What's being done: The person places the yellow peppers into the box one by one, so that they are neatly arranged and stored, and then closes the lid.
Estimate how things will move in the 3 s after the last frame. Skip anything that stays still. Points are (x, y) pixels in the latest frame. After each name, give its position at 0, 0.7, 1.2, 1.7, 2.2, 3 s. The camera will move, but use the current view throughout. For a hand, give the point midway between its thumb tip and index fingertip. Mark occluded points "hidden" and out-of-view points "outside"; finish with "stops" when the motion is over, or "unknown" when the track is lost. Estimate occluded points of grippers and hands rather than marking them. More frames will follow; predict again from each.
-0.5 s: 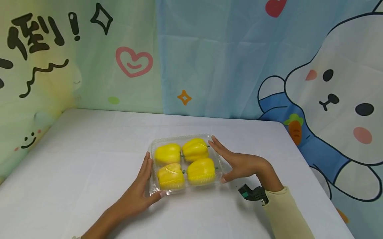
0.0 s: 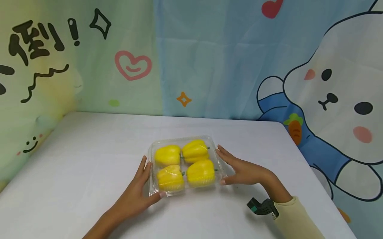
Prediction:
left hand: (164, 174) (152, 178) (153, 183) (153, 186) (153, 187) (153, 191)
right hand: (222, 162) (221, 168) (221, 171) (221, 173) stops

